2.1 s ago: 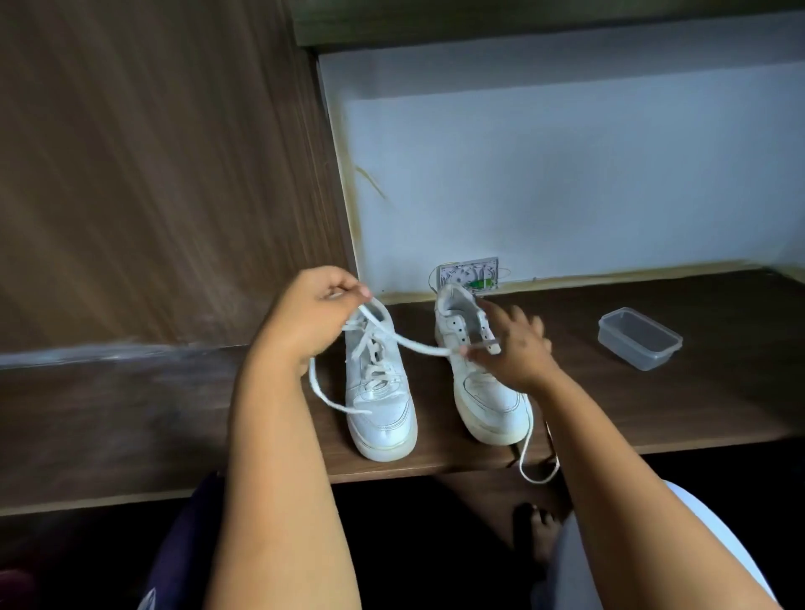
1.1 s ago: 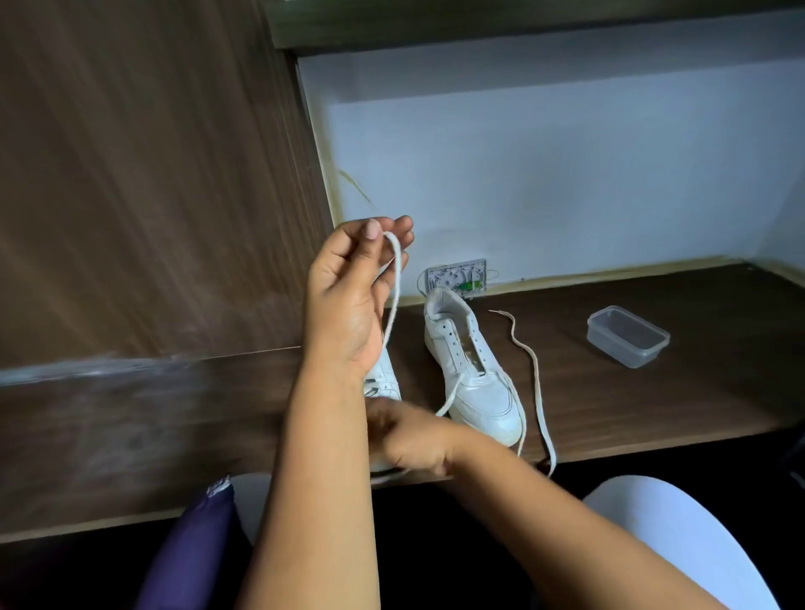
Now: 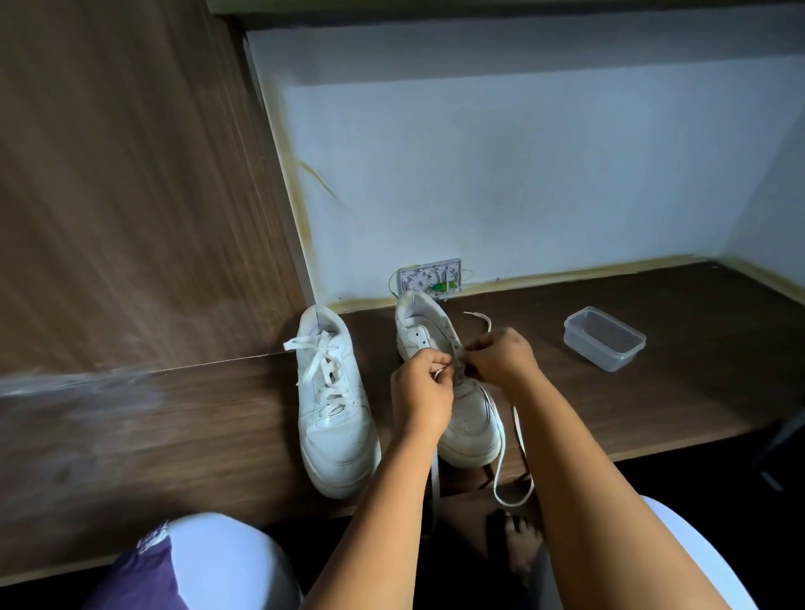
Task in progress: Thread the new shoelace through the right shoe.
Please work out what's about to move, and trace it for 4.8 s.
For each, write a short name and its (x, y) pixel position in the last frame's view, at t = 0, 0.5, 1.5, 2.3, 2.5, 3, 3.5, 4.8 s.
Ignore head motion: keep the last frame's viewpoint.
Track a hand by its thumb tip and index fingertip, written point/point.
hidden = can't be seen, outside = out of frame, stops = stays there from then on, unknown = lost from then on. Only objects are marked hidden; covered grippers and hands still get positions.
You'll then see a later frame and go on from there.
white shoelace: (472, 386) (477, 389) (475, 390) (465, 384) (455, 380) (455, 391) (472, 376) (484, 392)
left hand: (446, 368)/(451, 361) (445, 361)/(452, 352) (432, 366)/(436, 363) (450, 363)/(450, 364) (435, 352)/(440, 362) (435, 356)/(444, 364) (436, 363)/(438, 369) (441, 355)/(427, 370)
right hand: (459, 354)/(460, 357) (450, 358)/(458, 361) (453, 356)/(456, 364) (466, 375)/(467, 363) (582, 325)/(592, 314) (446, 380)/(466, 380) (535, 303)/(538, 309) (459, 361)/(458, 348)

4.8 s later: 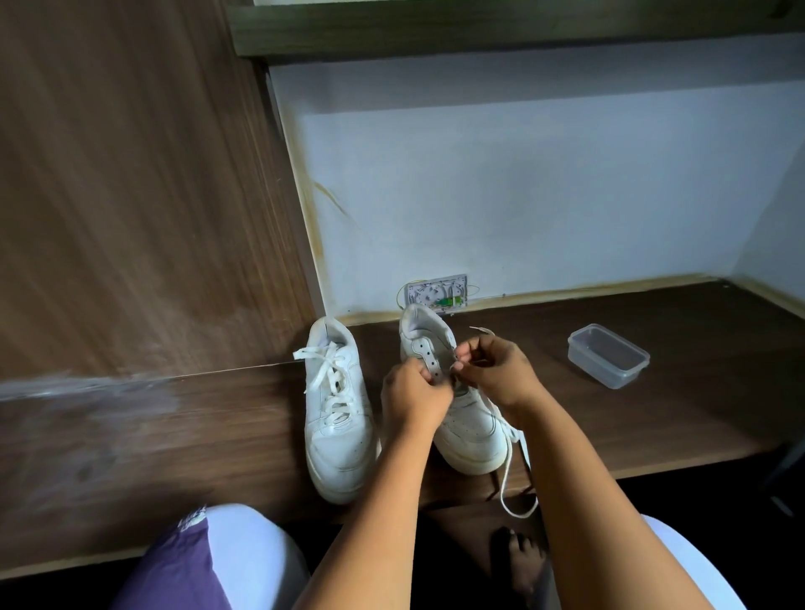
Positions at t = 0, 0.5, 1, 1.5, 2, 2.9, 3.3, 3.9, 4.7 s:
white shoelace: (484, 405) (497, 401) (507, 407) (501, 411) (499, 412) (535, 397) (449, 407) (446, 393) (423, 380)
left hand: (443, 368)/(429, 382) (438, 379)/(433, 396) (442, 374)/(422, 392) (444, 308)/(473, 329) (425, 316)/(443, 318) (425, 389)/(426, 386) (424, 390)/(427, 387) (357, 335)/(363, 330) (291, 285)/(296, 292)
right hand: (460, 374)/(459, 361) (528, 366)/(518, 355) (534, 374)/(530, 372) (458, 354)/(440, 354) (463, 333)/(456, 324) (450, 387)/(444, 383) (440, 382)/(442, 390) (454, 386)/(439, 388) (466, 388)/(447, 384)

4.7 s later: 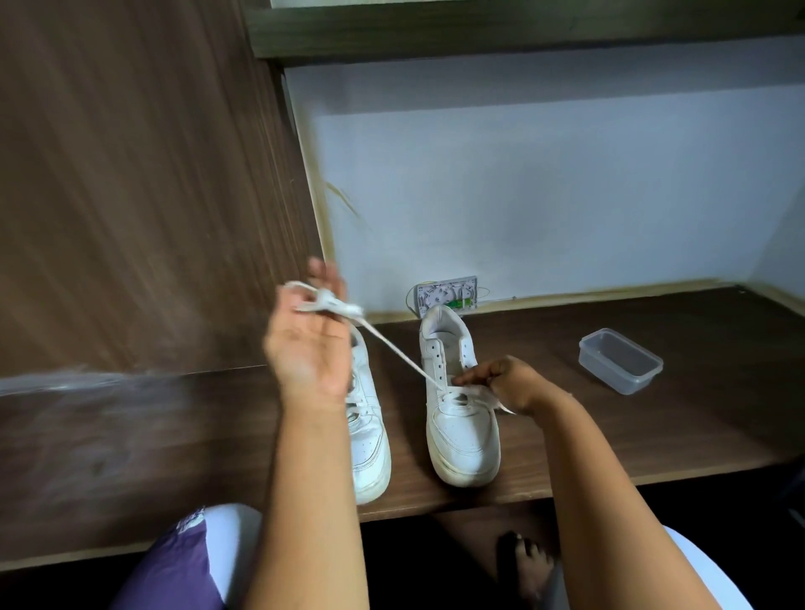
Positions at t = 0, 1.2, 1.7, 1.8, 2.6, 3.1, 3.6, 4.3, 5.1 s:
white shoelace: (434, 382) (466, 392) (461, 398) (462, 399) (460, 398) (456, 384) (481, 383) (425, 390) (416, 407)
left hand: (304, 285)/(309, 292) (401, 385)/(384, 389) (436, 394)/(420, 381) (448, 393)/(431, 379) (435, 391)/(421, 375) (430, 342)/(430, 334) (479, 346)/(467, 308) (356, 342)/(353, 364) (417, 363)/(427, 371)
right hand: (476, 391)/(457, 386) (541, 333)/(523, 324) (483, 396)/(485, 386) (467, 399)/(478, 391) (487, 377)/(494, 385) (558, 307)/(549, 308) (482, 327)/(470, 328) (494, 343)/(479, 336) (451, 361)/(448, 355)

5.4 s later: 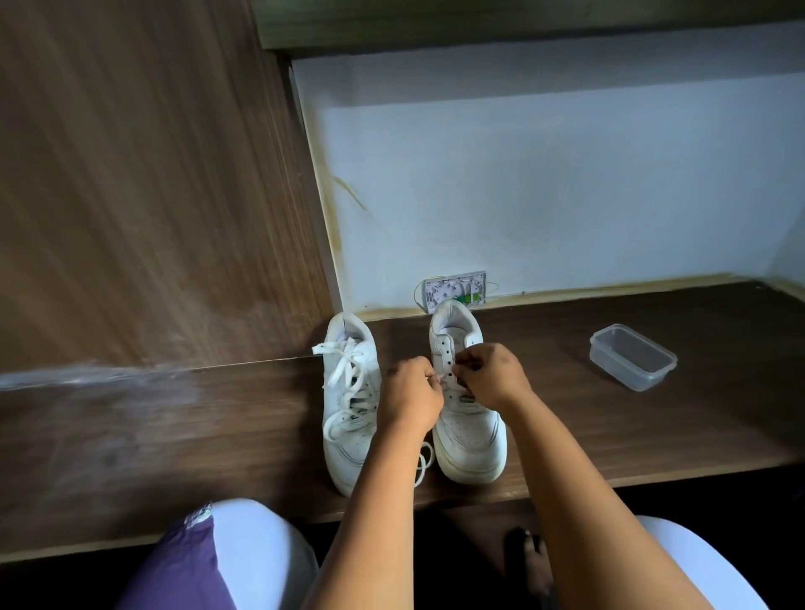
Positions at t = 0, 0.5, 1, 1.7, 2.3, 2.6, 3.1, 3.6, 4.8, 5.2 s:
white shoelace: (455, 392) (457, 394) (453, 391) (461, 379) (449, 386) (451, 384) (469, 382) (473, 382) (465, 342) (462, 378)
white sneaker with tied laces: (351, 404) (351, 404) (351, 404) (351, 404) (351, 404) (351, 404) (344, 401) (327, 404) stops
left hand: (429, 372)/(435, 380) (427, 372)/(438, 374) (455, 336)/(438, 349) (456, 344)/(432, 366) (452, 343)/(433, 369) (424, 346)/(432, 376) (437, 427)/(429, 432) (424, 422)/(413, 416) (392, 236)/(409, 209) (424, 323)/(440, 328)
right hand: (456, 364)/(454, 361) (456, 367)/(453, 369) (464, 370)/(454, 367) (590, 300)/(586, 306) (457, 375)/(454, 374) (466, 362)/(467, 369) (537, 318)/(524, 333) (636, 296)/(620, 298) (452, 384)/(455, 276) (599, 276)/(576, 285)

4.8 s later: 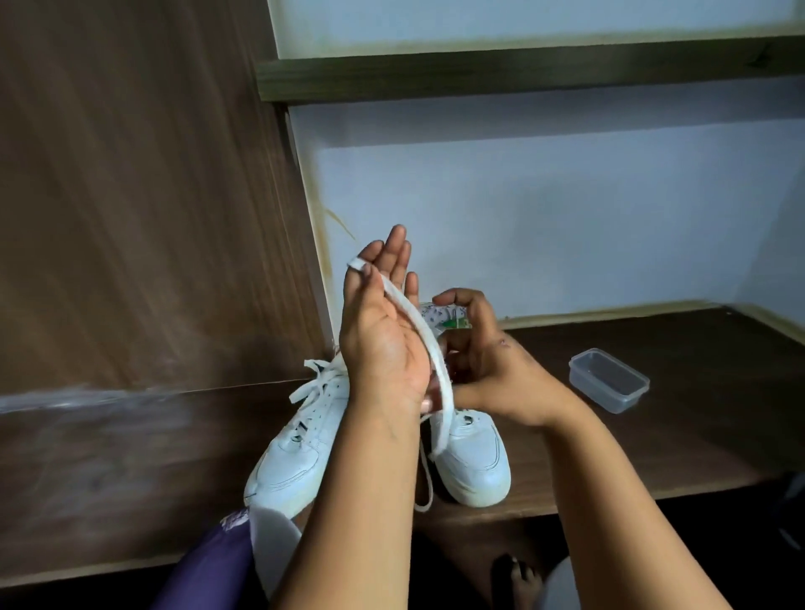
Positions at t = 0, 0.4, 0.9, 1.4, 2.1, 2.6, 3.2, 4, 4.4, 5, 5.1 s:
white shoelace: (438, 365) (442, 399) (459, 423) (466, 428) (464, 428) (463, 426) (437, 411) (441, 390) (421, 405) (453, 404) (450, 411)
left hand: (373, 268)/(387, 245) (407, 347)/(421, 352) (433, 369)/(448, 370) (448, 401)/(460, 388) (458, 398)/(464, 387) (444, 386)/(454, 374) (412, 326)/(430, 318) (351, 303)/(350, 313) (444, 287)/(424, 301) (414, 380)/(418, 386) (433, 405)/(420, 407)
right hand: (426, 405)/(430, 304) (566, 303)/(545, 312) (478, 394)/(474, 397) (479, 396)/(471, 388) (471, 399)/(493, 390) (468, 380)/(475, 395) (475, 378)/(483, 397) (477, 382)/(484, 397) (444, 358)/(439, 313) (626, 308)/(612, 297) (659, 291)/(641, 279)

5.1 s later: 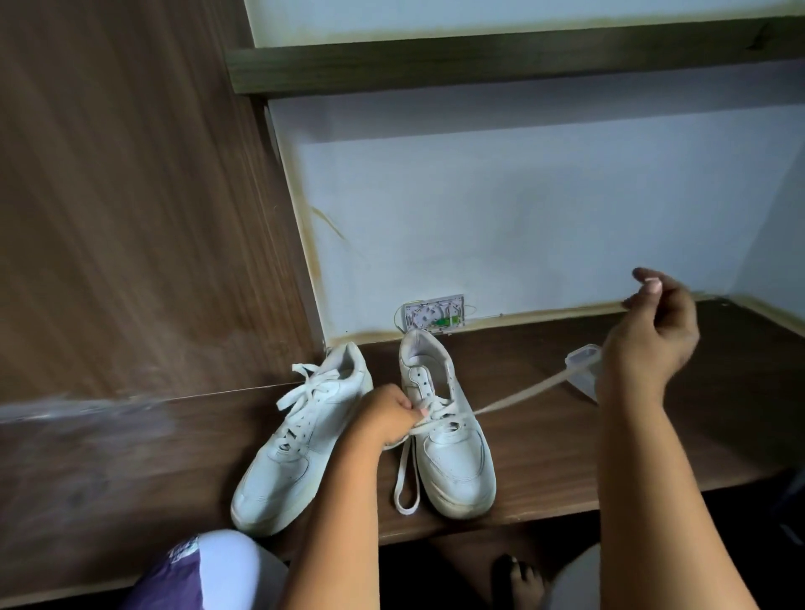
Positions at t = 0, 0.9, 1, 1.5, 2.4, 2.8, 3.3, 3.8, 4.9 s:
white shoelace: (443, 415) (451, 413) (444, 418) (441, 412) (438, 411) (442, 409) (426, 398) (430, 414) (413, 481)
left hand: (425, 407)/(412, 411) (417, 377)/(411, 383) (428, 376)/(414, 387) (418, 378)/(410, 389) (433, 391)/(428, 389) (425, 385)/(427, 389) (350, 350)/(353, 346) (430, 381)/(408, 379) (400, 438)/(401, 433)
right hand: (657, 286)/(637, 274) (451, 380)/(444, 378) (450, 393)/(440, 382) (450, 386)/(438, 386) (442, 395)/(433, 387) (445, 391)/(454, 377) (447, 366)/(441, 378) (452, 366)/(441, 380) (422, 428)/(418, 423)

